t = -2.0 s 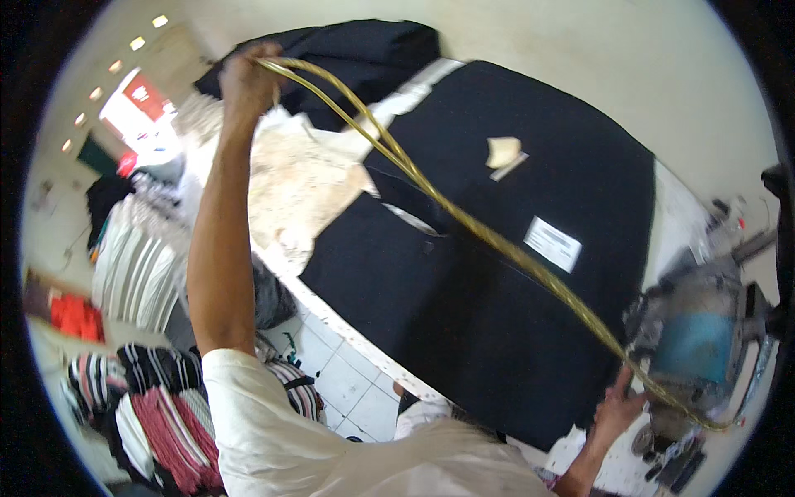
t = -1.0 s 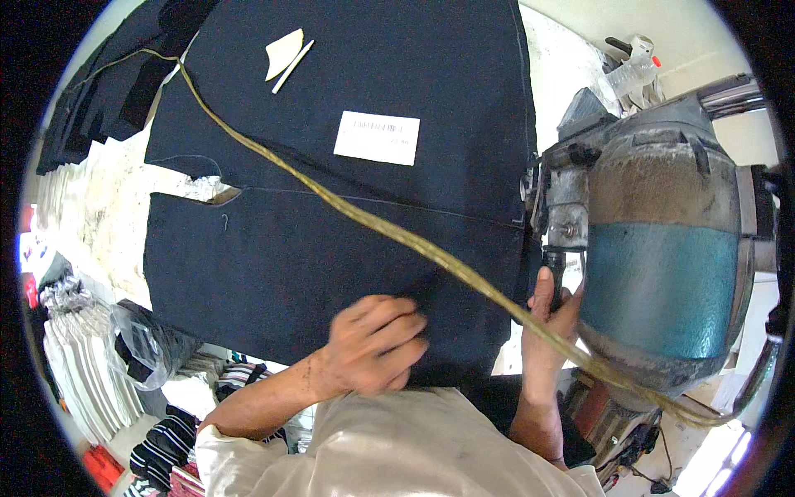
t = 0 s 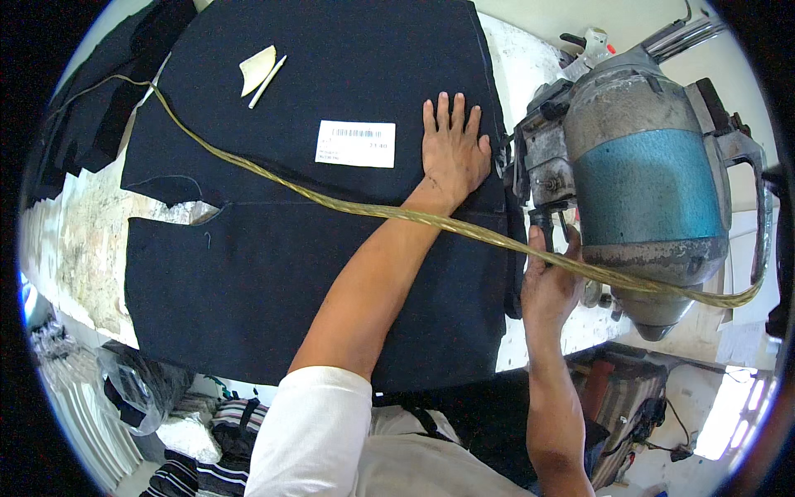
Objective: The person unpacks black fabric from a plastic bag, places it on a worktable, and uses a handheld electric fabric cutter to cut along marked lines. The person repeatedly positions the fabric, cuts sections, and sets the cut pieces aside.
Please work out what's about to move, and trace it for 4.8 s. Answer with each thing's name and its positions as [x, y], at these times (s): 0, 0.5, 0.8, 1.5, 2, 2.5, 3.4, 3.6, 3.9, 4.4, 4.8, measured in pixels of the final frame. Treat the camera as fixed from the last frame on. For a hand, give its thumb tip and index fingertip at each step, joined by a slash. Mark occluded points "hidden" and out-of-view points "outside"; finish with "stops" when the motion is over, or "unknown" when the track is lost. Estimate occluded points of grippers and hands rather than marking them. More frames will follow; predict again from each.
teal and grey electric fabric cutter: [634, 184] [632, 170] [629, 166] [632, 145] [631, 154] [629, 129] [627, 106] [624, 105] [623, 103] [620, 96] [620, 94]
left hand: [486, 138]/[477, 106] [487, 137]/[480, 107] [488, 138]/[482, 106] [486, 134]/[481, 104] [486, 136]/[479, 103] [485, 137]/[482, 104] [486, 134]/[482, 105] [485, 133]/[481, 105] [485, 132]/[479, 106] [479, 89]/[471, 62] [481, 91]/[473, 65]
right hand: [531, 236]/[569, 234] [532, 217]/[549, 248] [531, 215]/[552, 246] [533, 203]/[570, 204] [530, 186]/[578, 192] [530, 176]/[580, 185] [527, 161]/[576, 171] [525, 158]/[569, 167] [525, 156]/[574, 165] [531, 156]/[577, 156] [529, 154]/[576, 163]

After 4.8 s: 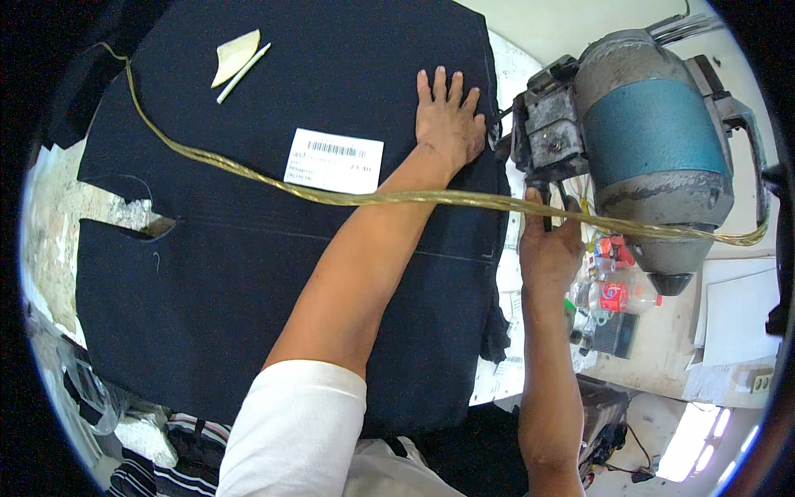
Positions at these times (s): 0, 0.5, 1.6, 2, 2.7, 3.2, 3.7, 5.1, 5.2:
teal and grey electric fabric cutter: [634, 143] [632, 141] [629, 130] [627, 120] [621, 113] [618, 105] [618, 102] [615, 91] [617, 90]
left hand: [480, 116]/[474, 87] [483, 120]/[480, 94] [487, 123]/[484, 97] [486, 124]/[483, 99] [486, 126]/[483, 100] [482, 120]/[481, 97] [482, 83]/[480, 61] [484, 81]/[487, 71] [481, 71]/[492, 69]
right hand: [526, 195]/[573, 209] [532, 189]/[560, 202] [532, 177]/[571, 190] [532, 169]/[572, 183] [529, 153]/[555, 181] [528, 149]/[559, 173] [532, 145]/[569, 163] [534, 133]/[570, 150] [533, 135]/[572, 149]

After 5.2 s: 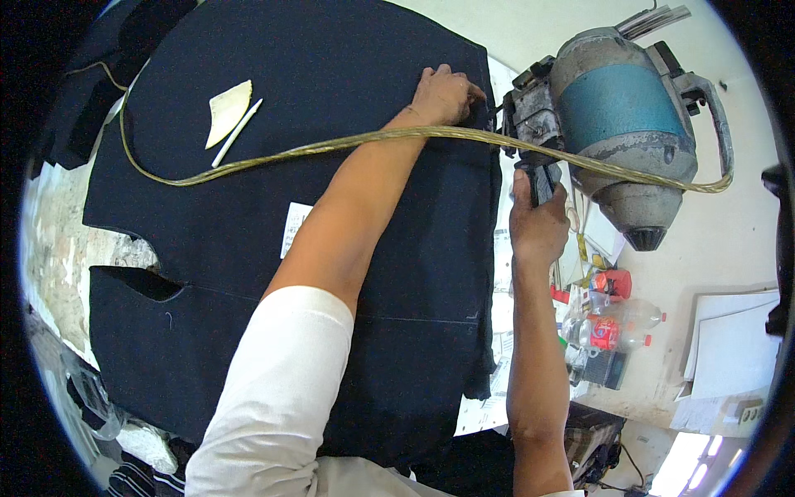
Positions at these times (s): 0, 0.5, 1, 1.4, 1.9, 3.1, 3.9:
teal and grey electric fabric cutter: [609, 121] [608, 120] [610, 117] [608, 103] [606, 101] [601, 86] [597, 75]
left hand: [468, 102]/[480, 99] [488, 102]/[491, 99] [482, 96]/[489, 88] [474, 95]/[470, 73] [474, 98]/[469, 75] stops
right hand: [517, 174]/[560, 185] [518, 167]/[551, 182] [516, 168]/[563, 177] [517, 160]/[568, 178] [515, 151]/[558, 172] [515, 135]/[558, 158] [513, 125]/[553, 152]

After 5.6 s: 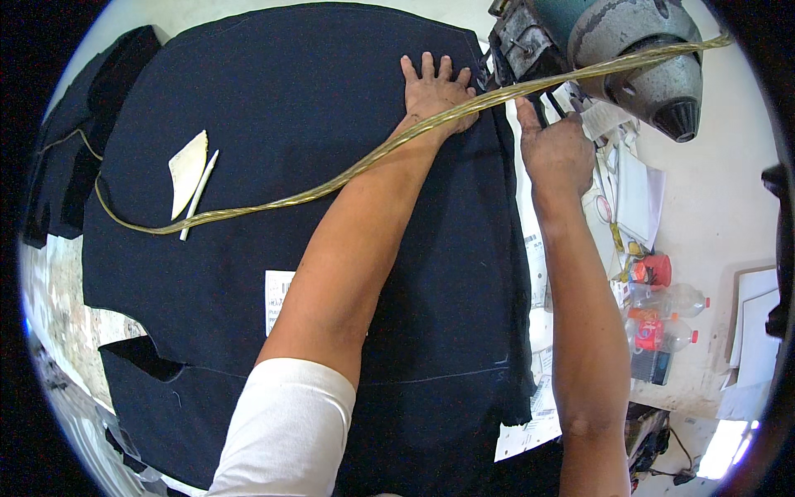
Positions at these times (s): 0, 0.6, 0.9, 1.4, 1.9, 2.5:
teal and grey electric fabric cutter: [602, 37] [598, 36] [597, 33] [594, 29] [593, 25] [590, 22]
right hand: [520, 105]/[569, 128] [518, 98]/[566, 121] [518, 96]/[566, 118] [517, 92]/[566, 112] [516, 89]/[564, 110] [514, 83]/[560, 107]

